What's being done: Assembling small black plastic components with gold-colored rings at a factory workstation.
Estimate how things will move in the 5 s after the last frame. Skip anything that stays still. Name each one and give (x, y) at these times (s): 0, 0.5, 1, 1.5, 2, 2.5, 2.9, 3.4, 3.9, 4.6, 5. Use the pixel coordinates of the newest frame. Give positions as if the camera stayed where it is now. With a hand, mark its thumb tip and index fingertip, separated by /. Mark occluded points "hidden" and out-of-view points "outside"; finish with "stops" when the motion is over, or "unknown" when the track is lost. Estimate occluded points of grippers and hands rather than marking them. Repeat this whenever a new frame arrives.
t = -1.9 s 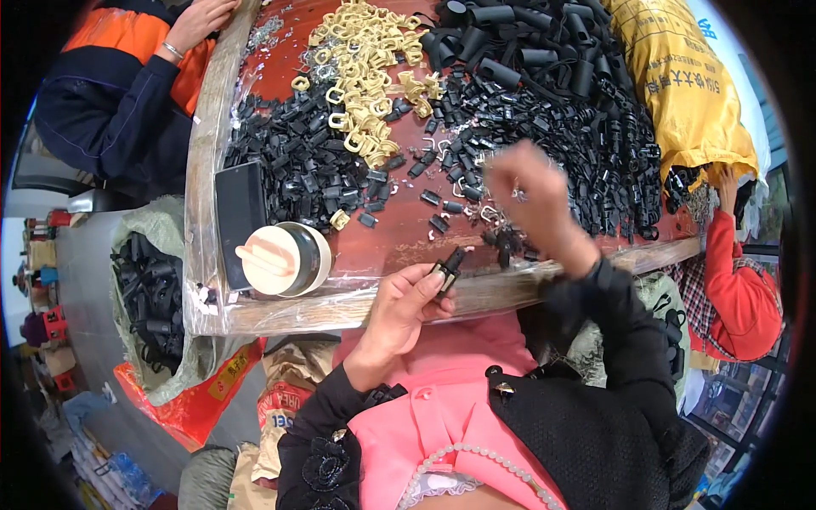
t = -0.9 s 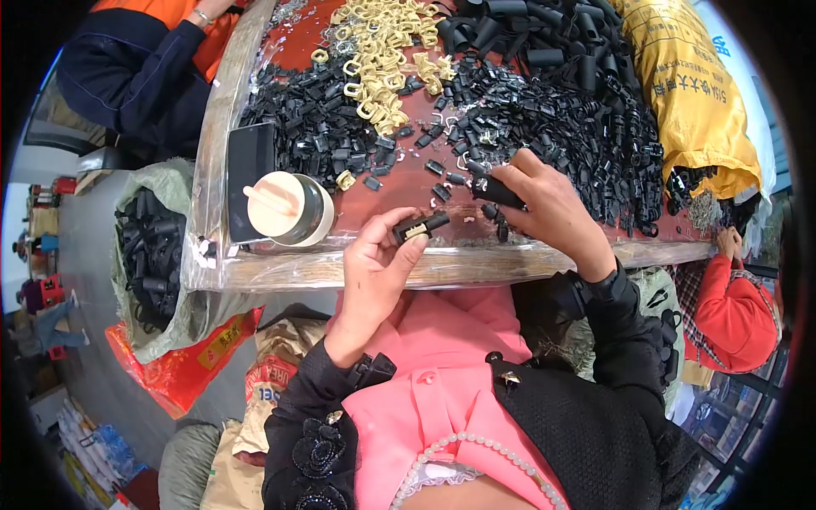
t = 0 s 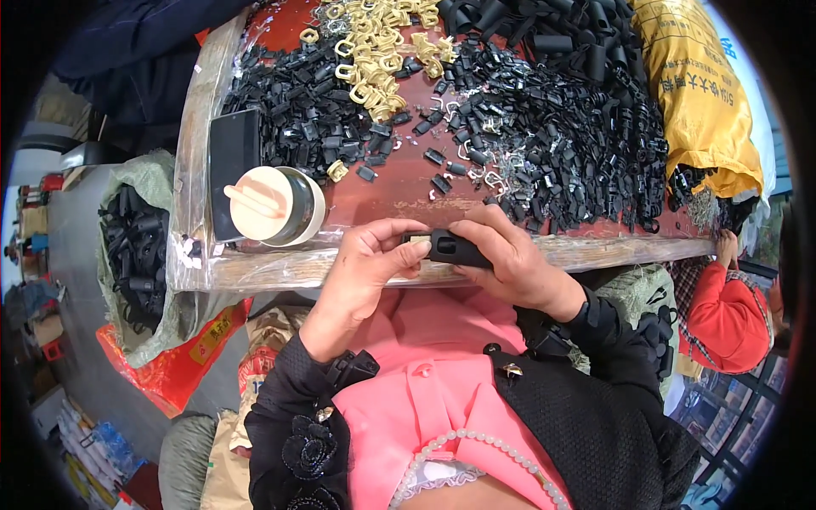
black plastic insert with gold ring: (420, 245) (422, 262) (415, 259) (413, 238) (418, 240) (421, 235) hidden hidden hidden hidden hidden
black cylindrical shell with strap: (462, 250) (453, 273) (452, 266) (447, 249) (450, 257) (461, 258) (477, 262) (552, 282) (667, 358) hidden hidden
left hand: (422, 246)/(426, 227) (413, 258)/(422, 243) (428, 280)/(417, 225) (437, 265)/(409, 195) (439, 273)/(405, 184) (435, 269)/(430, 208) (451, 265)/(453, 214) (526, 290)/(519, 214) (524, 265)/(535, 232) (513, 264)/(522, 231) (510, 264)/(523, 238)
right hand: (462, 270)/(456, 229) (452, 282)/(447, 246) (452, 286)/(447, 246) (437, 273)/(446, 222) (453, 316)/(424, 214) (482, 264)/(425, 202) (482, 253)/(439, 223) (518, 295)/(540, 236) (656, 360)/(673, 357) (569, 170)/(572, 149) (594, 211)/(605, 187)

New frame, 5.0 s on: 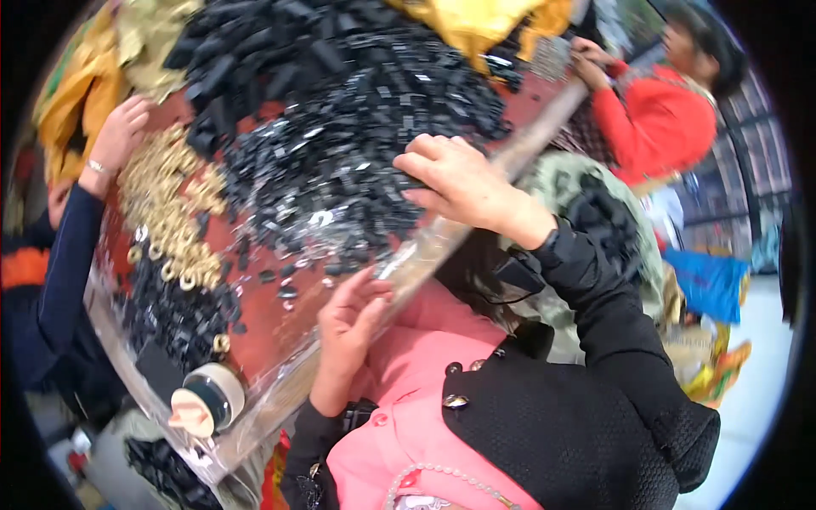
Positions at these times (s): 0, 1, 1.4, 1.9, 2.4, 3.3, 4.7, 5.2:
green woven sack of black cylinders: (587, 236) (594, 252) (592, 248) (574, 247) (569, 263) (575, 259) stops
left hand: (384, 303)/(380, 271) (517, 182)/(523, 174) (540, 145)/(544, 142) (517, 85)/(527, 98) (597, 241)/(601, 197) (551, 236)/(567, 214) (512, 206)/(534, 188) (535, 188)/(540, 155)
right hand: (419, 189)/(408, 162) (585, 244)/(580, 207) (593, 235)/(592, 198) (585, 253)/(589, 224) (610, 254)/(615, 237) (605, 288)/(619, 249) (644, 299)/(649, 289) (658, 310)/(656, 301)

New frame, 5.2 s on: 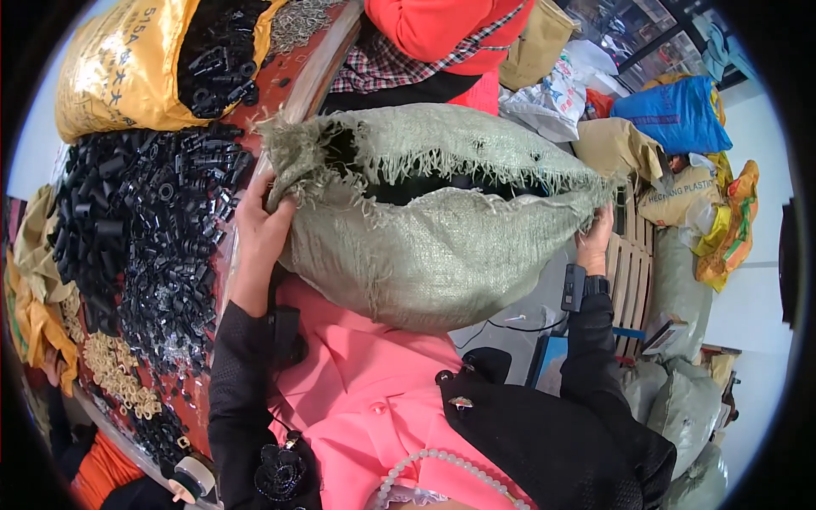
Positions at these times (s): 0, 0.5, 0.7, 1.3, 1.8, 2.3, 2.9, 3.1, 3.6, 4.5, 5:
green woven sack of black cylinders: (431, 217) (251, 264) stops
smartphone: hidden hidden hidden (183, 473) (179, 468) (175, 463) (172, 461) (167, 464) (176, 473) (182, 476) (183, 477)
left hand: (290, 200)/(277, 162) (262, 366)/(240, 342) (241, 447)/(234, 442) (195, 467)/(176, 488) (192, 462)/(167, 476) (186, 456)/(163, 473) (184, 457)/(160, 470) (178, 458)/(155, 474) (184, 462)/(155, 478) (190, 468)/(160, 484) outside
right hand: (606, 198)/(600, 187) (665, 146)/(657, 129) (458, 67)/(440, 45) (205, 354)/(190, 354) (210, 343)/(195, 341) (214, 334)/(202, 329) (221, 336)/(209, 333) (218, 331)/(207, 328) (217, 329)/(207, 326) (213, 334)/(203, 333) (202, 331)/(189, 328)

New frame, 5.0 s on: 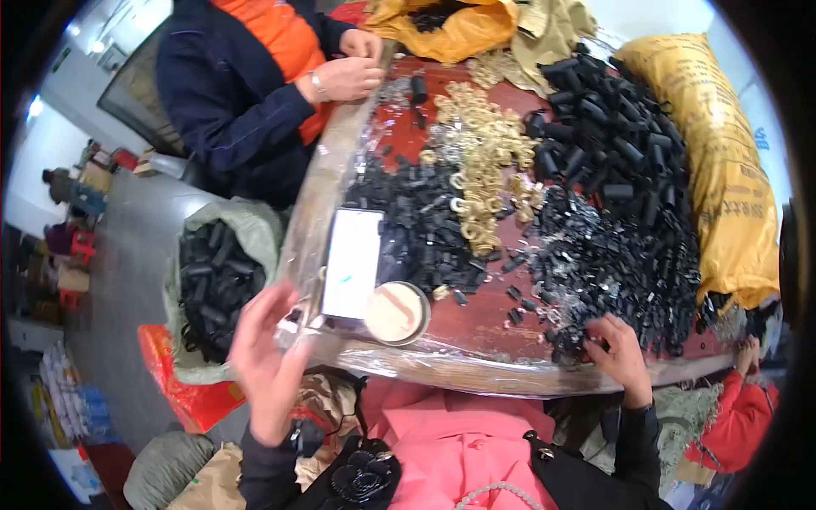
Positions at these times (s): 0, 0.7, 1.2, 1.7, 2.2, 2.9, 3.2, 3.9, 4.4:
black plastic insert: hidden hidden hidden hidden (517, 358) (480, 332) (484, 334) (473, 332) (473, 332)
left hand: (311, 352)/(270, 298) (455, 427)/(469, 369) (487, 382)/(498, 345) (538, 361)/(547, 332) (506, 363)/(519, 333) (499, 339)/(492, 330) (499, 338)/(496, 329) (491, 340)/(491, 328) (491, 338)/(491, 327)
right hand: (588, 343)/(590, 327) (602, 190)/(607, 178) (551, 214)/(552, 197) (670, 243)/(681, 228) (527, 335)/(510, 322) (518, 280)/(515, 275) (519, 287)/(515, 281) (547, 294)/(541, 283) (532, 289)/(531, 281)

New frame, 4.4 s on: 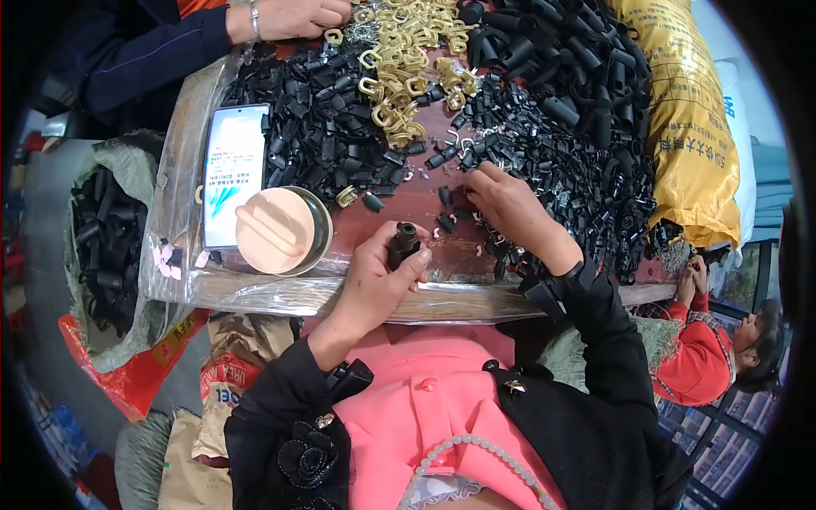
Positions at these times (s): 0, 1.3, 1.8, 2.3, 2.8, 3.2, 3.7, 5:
black plastic insert: (404, 246) (436, 243) (443, 233) (431, 234) (441, 236) (451, 243) (445, 231) (425, 219)
left hand: (428, 254)/(427, 239) (448, 240)/(440, 223) (466, 240)/(455, 235) (457, 238)/(456, 250) (450, 234)/(463, 235) (437, 245)/(456, 235) (444, 244)/(459, 237) (415, 230)/(424, 218)
right hand: (476, 195)/(474, 185) (470, 222)/(468, 213) (472, 247)/(471, 233) (471, 255)/(472, 247) (468, 252)/(475, 247) (466, 258)/(469, 252) (458, 253)/(464, 248) (583, 195)/(590, 189)

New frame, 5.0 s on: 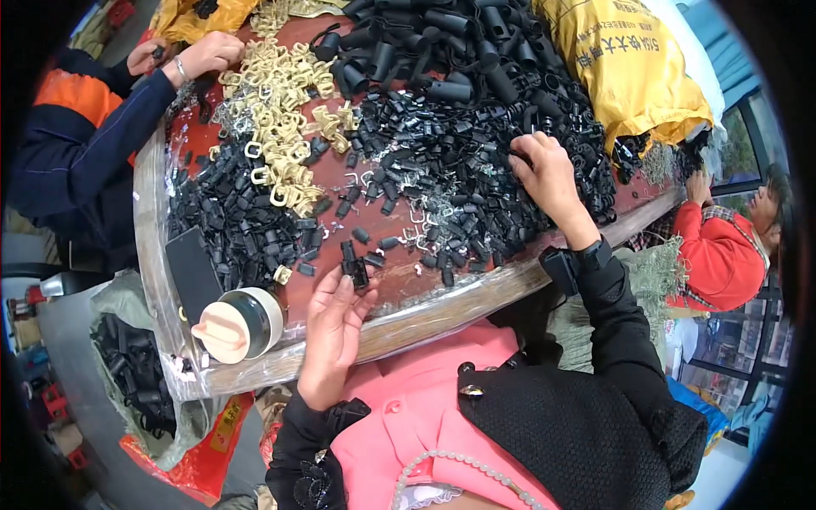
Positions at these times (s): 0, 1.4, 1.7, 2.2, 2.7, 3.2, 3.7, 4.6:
black plastic insert: (353, 264) (377, 256) (377, 257) (372, 256) (352, 238) (375, 253) (380, 262) (368, 267)
small curved metal clip: hidden (410, 263) (400, 264) (393, 264) (386, 263) (379, 262) (376, 268) (371, 279)
left hand: (345, 279)/(354, 262) (364, 271)/(381, 251) (363, 270)/(383, 253) (357, 267)/(372, 257) (346, 257)/(358, 240) (360, 267)/(378, 253) (369, 275)/(386, 263) (352, 283)/(372, 266)
right hand: (513, 160)/(517, 150) (406, 236)/(403, 237) (397, 255)/(392, 254) (405, 266)/(403, 262) (392, 225)/(396, 237) (390, 254)/(393, 256) (396, 275)/(397, 271) (383, 278)/(384, 273)

